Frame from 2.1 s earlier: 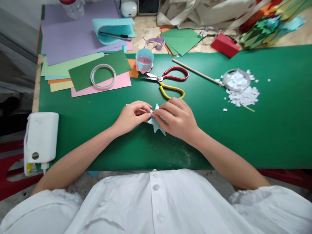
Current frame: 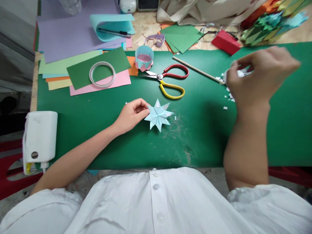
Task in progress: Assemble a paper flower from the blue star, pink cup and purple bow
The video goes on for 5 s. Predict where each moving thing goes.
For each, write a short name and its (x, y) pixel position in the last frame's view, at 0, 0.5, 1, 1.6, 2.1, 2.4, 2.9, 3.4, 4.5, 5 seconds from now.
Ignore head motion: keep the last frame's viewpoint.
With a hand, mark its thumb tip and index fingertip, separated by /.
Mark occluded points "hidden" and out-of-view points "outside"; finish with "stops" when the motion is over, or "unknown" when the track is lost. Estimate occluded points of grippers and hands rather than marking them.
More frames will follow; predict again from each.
light blue paper star: (158, 116) (158, 114) (158, 114) (159, 126) (160, 126) (158, 123) (158, 118) (158, 117) (160, 119) (160, 119)
left hand: (152, 112)/(148, 111) (151, 111)/(146, 110) (154, 111)/(145, 110) (155, 116)/(152, 115) (156, 120)/(152, 118) (155, 117)/(149, 116) (155, 116)/(152, 116) (154, 117)/(152, 117) (155, 118)/(154, 118) (155, 117)/(155, 118)
right hand: (228, 71)/(229, 70) (233, 78)/(240, 73) (156, 112)/(159, 103) (155, 122)/(159, 114) (156, 120)/(157, 114) (156, 113)/(159, 111) (155, 112)/(157, 115) (155, 112)/(156, 116) (156, 112)/(158, 118) (156, 112)/(156, 116)

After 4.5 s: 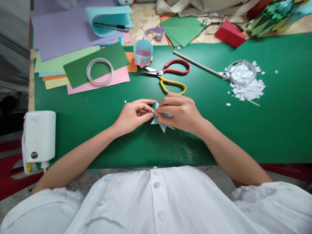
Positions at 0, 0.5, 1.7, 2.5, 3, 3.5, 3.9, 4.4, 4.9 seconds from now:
light blue paper star: (160, 117) (160, 117) (161, 114) (160, 111) (158, 112) (159, 112) (158, 118) (156, 119) (158, 115)
left hand: (155, 116)/(154, 116) (155, 115)/(154, 116) (154, 113)/(148, 111) (153, 109)/(146, 107) (155, 108)/(147, 107) (152, 105)/(148, 108) (155, 110)/(151, 109) (156, 110)/(150, 110) (155, 112)/(152, 114)
right hand: (155, 110)/(158, 116) (156, 110)/(156, 114) (208, 69)/(205, 71) (219, 65)/(220, 61) (154, 108)/(159, 103) (153, 109)/(157, 102) (151, 118)/(152, 103) (157, 107)/(157, 109) (155, 109)/(156, 114)

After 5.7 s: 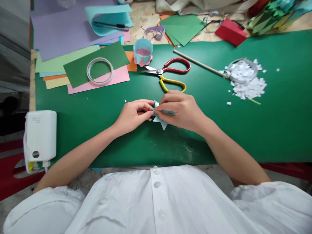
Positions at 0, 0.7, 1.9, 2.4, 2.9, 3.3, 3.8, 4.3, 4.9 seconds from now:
light blue paper star: (160, 115) (163, 116) (161, 115) (161, 111) (160, 109) (160, 109) (159, 107) (160, 113) (157, 115)
left hand: (154, 114)/(154, 115) (155, 115)/(154, 117) (153, 112)/(152, 113) (153, 108)/(150, 107) (151, 105)/(146, 104) (151, 103)/(145, 104) (150, 101)/(149, 106) (154, 107)/(150, 107) (155, 108)/(150, 110)
right hand: (156, 109)/(156, 114) (159, 111)/(159, 116) (161, 106)/(161, 111) (251, 59)/(257, 52) (240, 72)/(248, 67) (182, 82)/(185, 77) (158, 102)/(161, 97) (155, 112)/(156, 102) (155, 105)/(158, 107)

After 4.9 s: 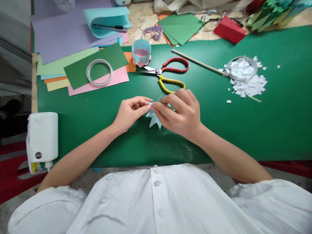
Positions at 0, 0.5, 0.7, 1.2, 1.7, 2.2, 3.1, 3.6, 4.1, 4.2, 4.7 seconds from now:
light blue paper star: (156, 114) (157, 113) (159, 114) (160, 115) (161, 116) (160, 113) (159, 106) (158, 105) (159, 109) stops
left hand: (154, 108)/(149, 110) (154, 110)/(151, 111) (155, 111)/(151, 112) (156, 111)/(152, 113) (156, 111)/(152, 113) (155, 112)/(152, 113) (150, 102)/(144, 104) (148, 100)/(142, 101) (151, 104)/(146, 106) (152, 106)/(148, 107) (154, 109)/(149, 105)
right hand: (154, 105)/(157, 107) (155, 107)/(155, 111) (157, 107)/(155, 113) (157, 107)/(156, 112) (157, 107)/(156, 111) (158, 107)/(155, 113) (253, 64)/(257, 54) (237, 65)/(240, 55) (149, 111)/(159, 97) (151, 109)/(160, 98) (155, 107)/(160, 99)

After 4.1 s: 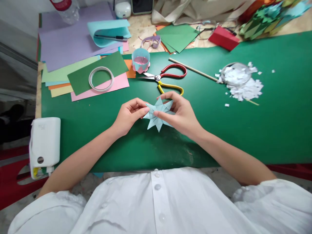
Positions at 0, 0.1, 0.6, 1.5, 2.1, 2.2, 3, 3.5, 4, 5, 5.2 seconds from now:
light blue paper star: (158, 114) (159, 114) (158, 115) (166, 110) (185, 95) (192, 91) (192, 89) (183, 99) (177, 110) (169, 116) (169, 116)
pink and blue paper cup: (141, 60) (141, 60) (141, 60) (141, 60) (142, 67) (150, 94) (159, 116) (157, 118) (158, 120) (155, 123) (155, 124)
left hand: (151, 109)/(146, 110) (152, 111)/(148, 112) (154, 114)/(149, 109) (138, 93)/(137, 87) (141, 84)/(141, 80) (144, 104)/(146, 102) (165, 130)/(162, 113) (158, 121)/(162, 112) (159, 124)/(162, 111) (165, 133)/(167, 114) (164, 134)/(167, 114)
right hand: (149, 116)/(159, 101) (150, 114)/(159, 102) (155, 111)/(160, 104) (163, 106)/(168, 97) (181, 93)/(192, 78) (185, 89)/(200, 74) (182, 94)/(202, 82) (180, 100)/(191, 97) (176, 115)/(185, 119) (173, 127)/(176, 130) (172, 126)/(174, 128)

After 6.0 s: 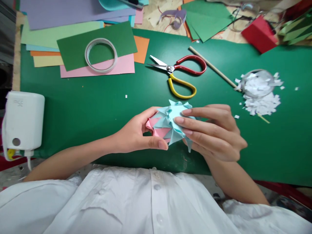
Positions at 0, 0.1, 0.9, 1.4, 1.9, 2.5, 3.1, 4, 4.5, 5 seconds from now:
light blue paper star: (176, 120) (176, 120) (173, 122) (173, 118) (160, 95) (163, 95) (173, 111) (169, 100) (170, 99) (169, 106)
pink and blue paper cup: (158, 127) (158, 127) (158, 131) (155, 130) (154, 111) (156, 114) (154, 122) (158, 120) (160, 120) (162, 123)
left hand: (170, 146)/(174, 117) (171, 146)/(174, 118) (165, 123)/(168, 122) (160, 118)/(163, 117) (153, 98)/(154, 106) (159, 110)/(157, 103) (169, 128)/(165, 111) (162, 118)/(160, 108) (159, 108)/(162, 106) (154, 116)/(159, 111)
right hand: (179, 134)/(184, 138) (179, 133)/(183, 138) (176, 130)/(179, 136) (178, 123)/(187, 108) (187, 104)/(195, 108) (166, 122)/(166, 107) (165, 139)/(172, 143) (169, 125)/(181, 127) (171, 123)/(172, 125) (166, 122)/(163, 127)

